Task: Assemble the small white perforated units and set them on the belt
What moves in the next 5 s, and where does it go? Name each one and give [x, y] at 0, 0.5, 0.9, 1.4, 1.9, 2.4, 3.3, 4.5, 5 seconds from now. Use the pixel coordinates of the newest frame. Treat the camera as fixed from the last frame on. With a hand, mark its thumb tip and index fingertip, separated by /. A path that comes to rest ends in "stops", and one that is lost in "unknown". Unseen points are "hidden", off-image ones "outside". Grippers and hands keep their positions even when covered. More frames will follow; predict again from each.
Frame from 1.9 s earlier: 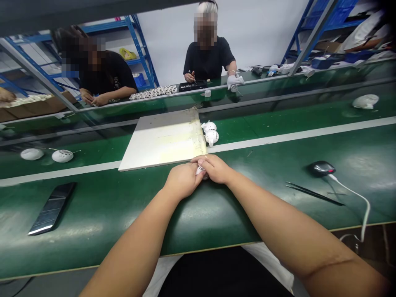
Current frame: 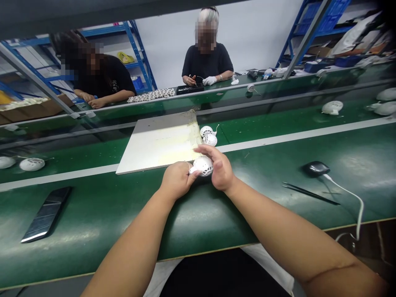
white perforated unit: [202, 167] [209, 167] [116, 140] [28, 167] stops
white perforated unit: [210, 140] [210, 140] [212, 140] [210, 138] [187, 164] [197, 173] [192, 164] [206, 175] [190, 173]
left hand: [200, 171]/[191, 176] [195, 164]/[192, 173] [118, 145]/[119, 153] [139, 146]/[134, 139] [177, 151]/[190, 150] [186, 158]/[204, 161] [179, 155]/[190, 152] [212, 179]/[211, 163] [179, 167]/[186, 164]
right hand: [216, 161]/[199, 148] [212, 155]/[200, 145] [211, 147]/[209, 141] [209, 144]/[212, 133] [194, 162]/[188, 158] [208, 154]/[198, 154] [189, 174]/[193, 149] [209, 150]/[198, 152] [195, 163]/[197, 166]

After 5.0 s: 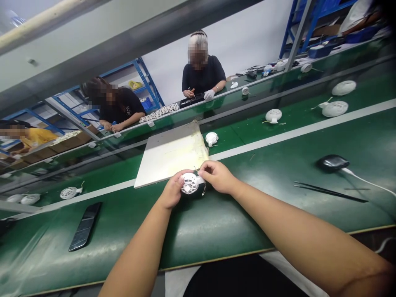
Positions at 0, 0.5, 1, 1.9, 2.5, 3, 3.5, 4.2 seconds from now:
white perforated unit: [189, 183] [135, 165] [127, 170] stops
white perforated unit: [212, 139] [212, 139] [213, 143] [198, 188] [193, 180] [197, 184] [204, 192] [194, 183]
left hand: [184, 178]/[192, 173] [134, 155]/[134, 159] [216, 144]/[213, 134] [191, 174]/[203, 177] [185, 171]/[196, 170] [203, 189]/[203, 172] [215, 196]/[213, 178] [201, 191]/[198, 172]
right hand: [198, 172]/[201, 175] [200, 167]/[202, 174] [218, 152]/[216, 151] [209, 161]/[201, 161] [194, 174]/[194, 167] [210, 161]/[204, 154] [199, 171]/[196, 172] [200, 172]/[202, 173]

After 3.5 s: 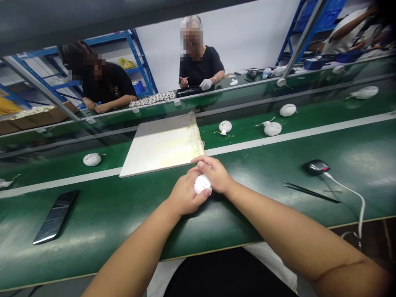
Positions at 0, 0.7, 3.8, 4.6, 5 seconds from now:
white perforated unit: [202, 186] [192, 174] [13, 171] stops
white perforated unit: [225, 127] [225, 127] [225, 127] [177, 154] [157, 172]
left hand: [210, 190]/[209, 171] [197, 184]/[194, 164] unknown

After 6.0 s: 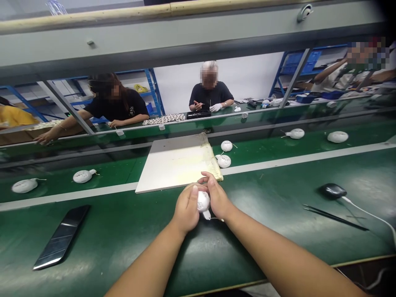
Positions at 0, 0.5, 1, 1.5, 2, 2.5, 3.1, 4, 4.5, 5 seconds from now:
white perforated unit: [202, 201] [201, 196] [212, 207] [169, 170] [121, 179] stops
white perforated unit: [223, 161] [223, 161] [223, 161] [223, 161] [224, 158] [206, 202] [209, 206] [206, 188] [210, 200] [211, 197]
left hand: [195, 187]/[208, 190] [201, 194]/[205, 186] [218, 214]/[219, 195] [162, 164]/[164, 168] [145, 156]/[142, 155] [197, 182]/[210, 182] [203, 190]/[216, 196] [204, 190]/[201, 196] [212, 198]/[206, 202] [204, 186]/[201, 202]
right hand: [207, 182]/[199, 176] [204, 201]/[203, 177] [209, 183]/[200, 184] [218, 169]/[217, 164] [224, 164]/[228, 154] [207, 187]/[198, 190] [215, 178]/[203, 179] [204, 193]/[202, 177] [206, 184]/[198, 192] [210, 179]/[201, 176]

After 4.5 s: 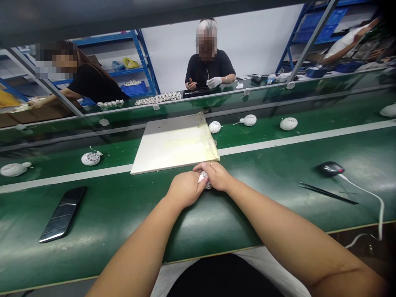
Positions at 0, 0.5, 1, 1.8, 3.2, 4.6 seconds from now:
white perforated unit: [204, 179] [204, 176] [208, 172] [203, 175] [89, 144] [89, 144]
white perforated unit: [215, 127] [215, 127] [215, 127] [215, 127] [209, 128] [203, 182]
left hand: [207, 178]/[201, 182] [199, 166]/[195, 182] [203, 176]/[196, 178] [204, 173]/[200, 182] [208, 128]/[202, 135] [197, 167]/[208, 173]
right hand: [201, 164]/[193, 172] [205, 159]/[196, 156] [216, 148]/[199, 161] [207, 163]/[198, 154] [215, 149]/[221, 137] [212, 156]/[197, 159]

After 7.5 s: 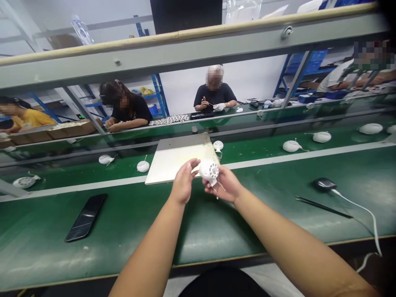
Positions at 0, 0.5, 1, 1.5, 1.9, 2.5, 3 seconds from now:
white perforated unit: [209, 171] [199, 186] [212, 194] [204, 187] [200, 180] [215, 194] [178, 170]
left hand: [189, 166]/[197, 162] [195, 172]/[203, 178] [205, 178]/[216, 189] [192, 172]/[205, 179] [192, 173]/[201, 173] [221, 198]/[222, 182] [174, 162]/[175, 164]
right hand: [214, 166]/[203, 173] [217, 169]/[209, 170] [220, 172]/[208, 172] [210, 173]/[204, 172] [202, 193]/[202, 170] [214, 174]/[205, 177] [223, 164]/[218, 164]

